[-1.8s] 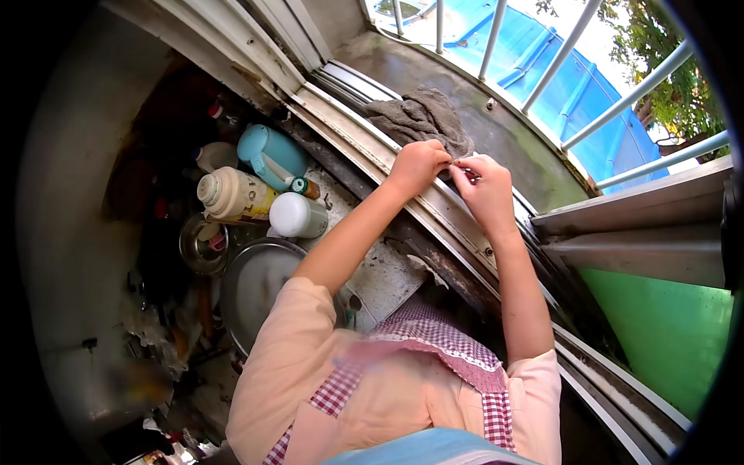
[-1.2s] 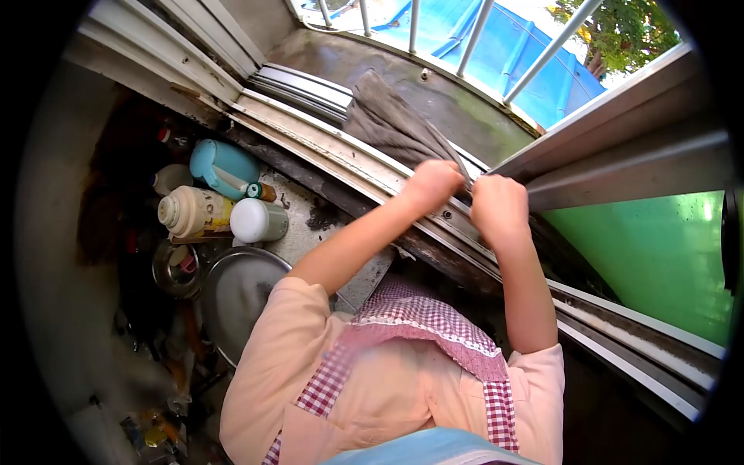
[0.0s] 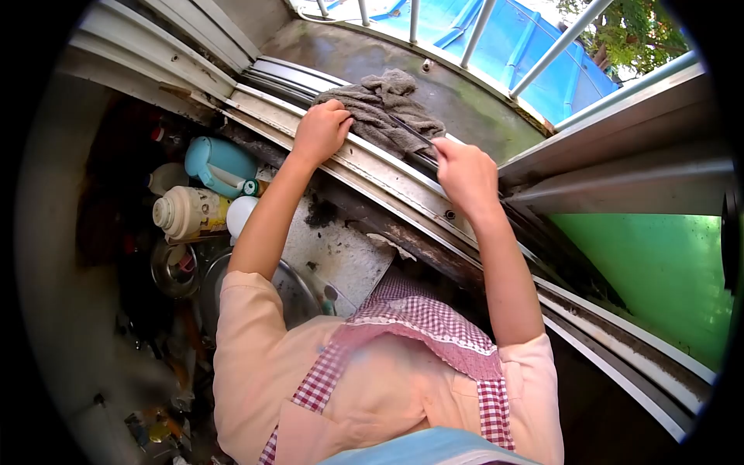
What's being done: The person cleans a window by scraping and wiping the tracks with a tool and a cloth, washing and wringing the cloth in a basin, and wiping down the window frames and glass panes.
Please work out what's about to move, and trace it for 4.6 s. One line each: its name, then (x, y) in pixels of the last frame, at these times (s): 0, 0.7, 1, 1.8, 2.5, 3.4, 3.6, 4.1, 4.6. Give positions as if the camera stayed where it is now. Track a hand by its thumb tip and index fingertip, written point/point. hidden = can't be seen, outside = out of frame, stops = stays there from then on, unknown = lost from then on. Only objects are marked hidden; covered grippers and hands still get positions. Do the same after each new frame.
gray-brown cleaning cloth: (384, 110) (381, 108) (379, 107) (379, 104) (418, 130) (360, 102) (318, 76) (366, 95) (435, 126)
thin dark metal scraper: (414, 131) (407, 152) (407, 151) (425, 145) (518, 221) (404, 147) (412, 152) (431, 163) (514, 207)
left hand: (350, 119)/(348, 116) (369, 137)/(376, 131) (368, 135)/(375, 130) (404, 147)/(405, 145) (495, 211)/(496, 210) (324, 96)/(314, 103) (288, 80)/(278, 86) (402, 140)/(395, 138) (446, 157)/(444, 154)
right hand: (438, 153)/(433, 153) (431, 166)/(428, 166) (432, 162)/(430, 163) (446, 157)/(439, 159) (534, 232)/(531, 237) (419, 164)/(419, 166) (339, 125)/(337, 129) (448, 183)/(447, 181) (534, 239)/(532, 233)

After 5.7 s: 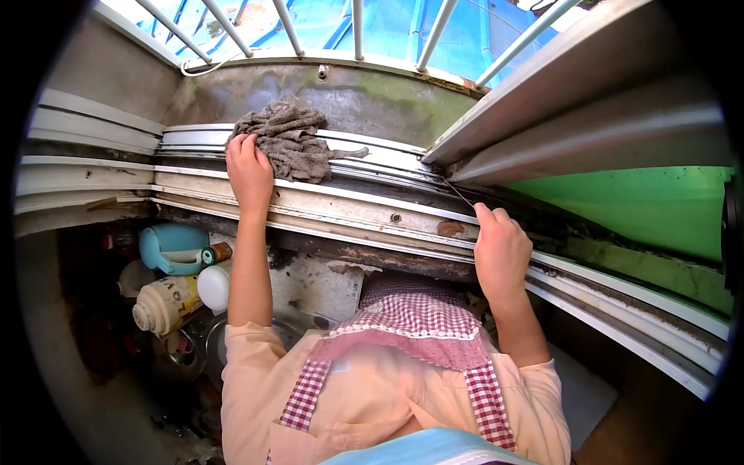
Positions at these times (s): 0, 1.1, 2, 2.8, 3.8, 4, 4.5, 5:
gray-brown cleaning cloth: (287, 139) (282, 142) (280, 142) (331, 148) (222, 136) (231, 138) (250, 141) (236, 132)
thin dark metal scraper: (459, 193) (427, 179) (401, 171) (468, 202) (450, 229) (460, 235) (473, 254) (487, 268)
left hand: (257, 147)/(254, 135) (253, 147)/(249, 133) (259, 147)/(255, 132) (446, 198)/(440, 183) (218, 148)/(213, 148) (300, 151)/(289, 158) (247, 157)/(240, 138) (196, 119)/(187, 109)
right hand: (486, 225)/(483, 212) (454, 192)/(452, 195) (426, 176)/(420, 173) (494, 233)/(491, 218) (480, 255)/(478, 243) (489, 263)/(486, 251) (499, 283)/(499, 272) (510, 296)/(509, 284)

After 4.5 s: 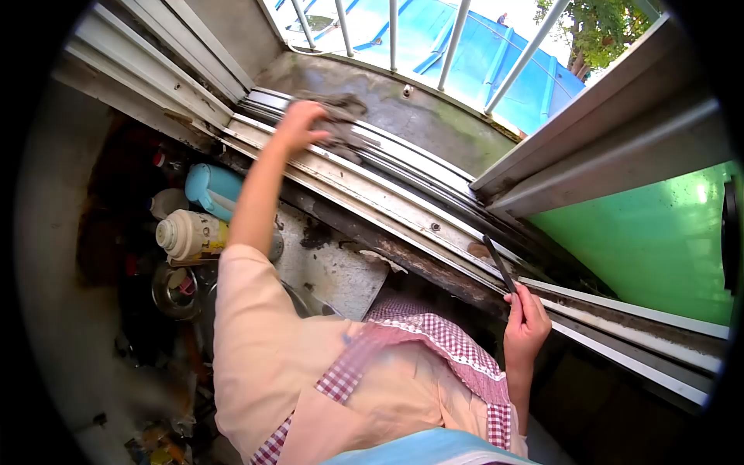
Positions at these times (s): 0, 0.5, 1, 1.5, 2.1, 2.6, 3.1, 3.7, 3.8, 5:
gray-brown cleaning cloth: (334, 122) (326, 109) (417, 148) (286, 102) (285, 141) (432, 216) (421, 229) (436, 225) (444, 236) (519, 277)
thin dark metal scraper: (499, 264) (507, 283) (429, 250) (447, 249) (483, 268) (510, 318) (549, 346) (555, 349) (557, 347) (525, 338)
left hand: (325, 135)/(326, 117) (298, 85)/(292, 74) (414, 152)/(410, 134) (303, 113)/(288, 101) (283, 136)/(271, 124) (444, 229)/(433, 218) (497, 280)/(501, 273) (448, 239)/(425, 224) (468, 252)/(447, 240) (509, 277)/(510, 271)
right hand: (515, 296)/(517, 284) (521, 314)/(523, 302) (459, 276)/(455, 265) (471, 275)/(470, 263) (500, 299)/(502, 285) (521, 341)/(523, 333) (547, 371)/(552, 362) (552, 374)/(556, 366) (554, 372)/(558, 363) (536, 358)/(539, 350)

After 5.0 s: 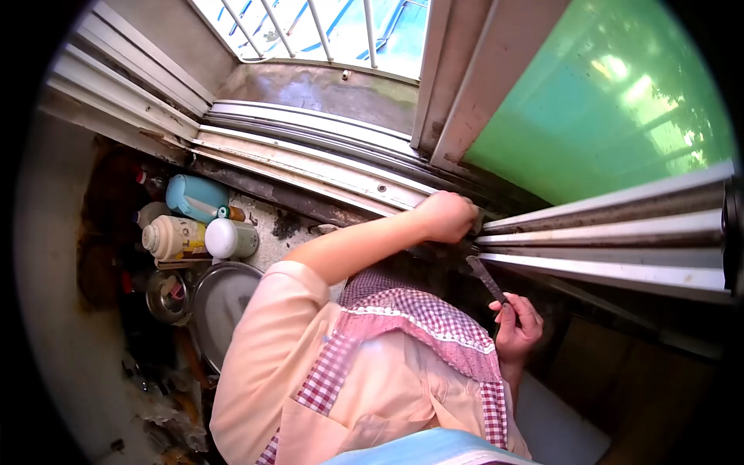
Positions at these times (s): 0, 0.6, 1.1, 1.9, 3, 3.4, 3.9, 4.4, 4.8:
gray-brown cleaning cloth: (474, 221) (361, 159) (365, 148) (390, 149) (380, 168) (406, 195) (398, 202) (423, 223) (277, 333)
thin dark metal scraper: (486, 279) (460, 247) (469, 245) (481, 250) (479, 275) (487, 280) (470, 275) (458, 280) (368, 282)
left hand: (465, 223)/(467, 219) (423, 180)/(420, 176) (412, 167)/(405, 168) (435, 171)/(436, 167) (388, 178)/(385, 161) (410, 178)/(405, 170) (401, 200)/(393, 177) (421, 226)/(412, 210) (252, 333)/(252, 325)
right hand: (505, 301)/(506, 291) (472, 254)/(473, 246) (486, 249)/(484, 239) (500, 259)/(498, 251) (497, 293)/(498, 285) (505, 305)/(504, 297) (491, 298)/(489, 289) (476, 301)/(473, 293) (384, 290)/(377, 285)

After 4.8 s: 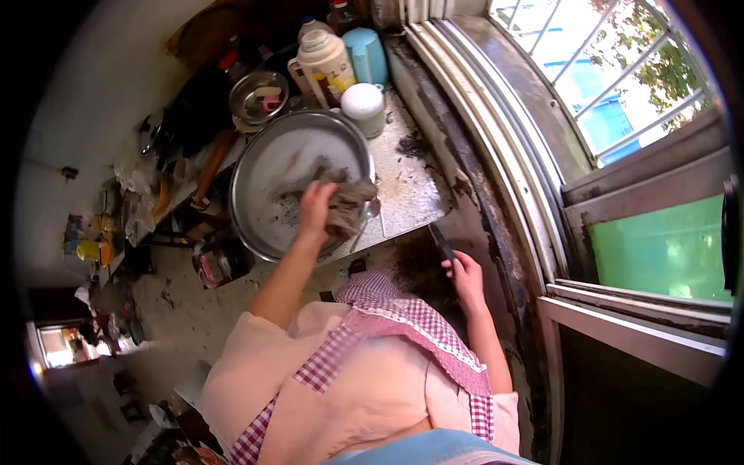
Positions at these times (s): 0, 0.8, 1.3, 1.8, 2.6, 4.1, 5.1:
gray-brown cleaning cloth: (345, 205) (272, 193) (260, 181) (282, 202) (289, 186) (311, 222) (239, 182)
thin dark metal scraper: (442, 244) (422, 213) stops
left hand: (329, 182)/(330, 179) (289, 203)/(291, 183) (263, 181)/(271, 183) (297, 221)/(295, 210) (305, 198)/(304, 189) (552, 328)/(577, 306) (243, 167)/(247, 164)
right hand: (454, 261)/(450, 252) (312, 222)/(312, 197) (324, 200)/(329, 188) (324, 213)/(321, 201) (314, 186)/(330, 175) (529, 376)/(533, 369) (301, 175)/(301, 165)

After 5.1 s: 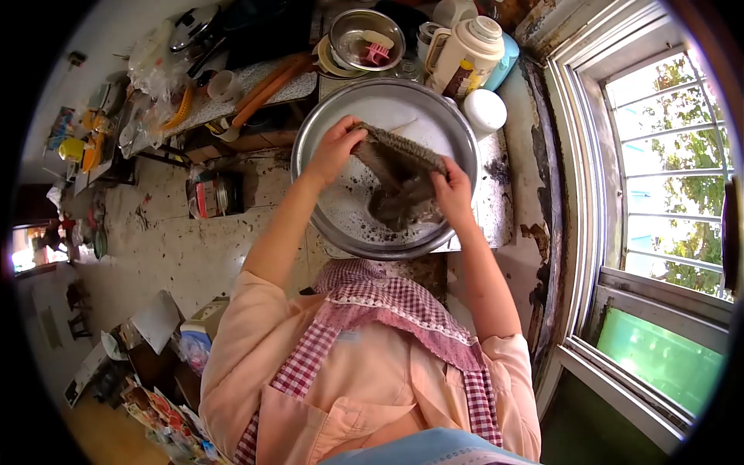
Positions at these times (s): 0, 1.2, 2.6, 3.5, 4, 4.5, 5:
gray-brown cleaning cloth: (399, 172) (421, 146) (404, 184) (393, 171) (376, 154) (398, 138) (434, 147)
left hand: (364, 132)/(368, 129) (407, 190)/(408, 158) (407, 203)/(412, 177) (409, 188)/(414, 152) (376, 214)/(404, 217) (406, 160)/(378, 124) (410, 191)/(428, 194)
right hand: (430, 173)/(430, 160) (442, 133)/(450, 113) (408, 161)/(408, 153) (415, 142)/(391, 147) (373, 161)/(371, 167) (421, 142)/(412, 144) (376, 124)/(382, 142)

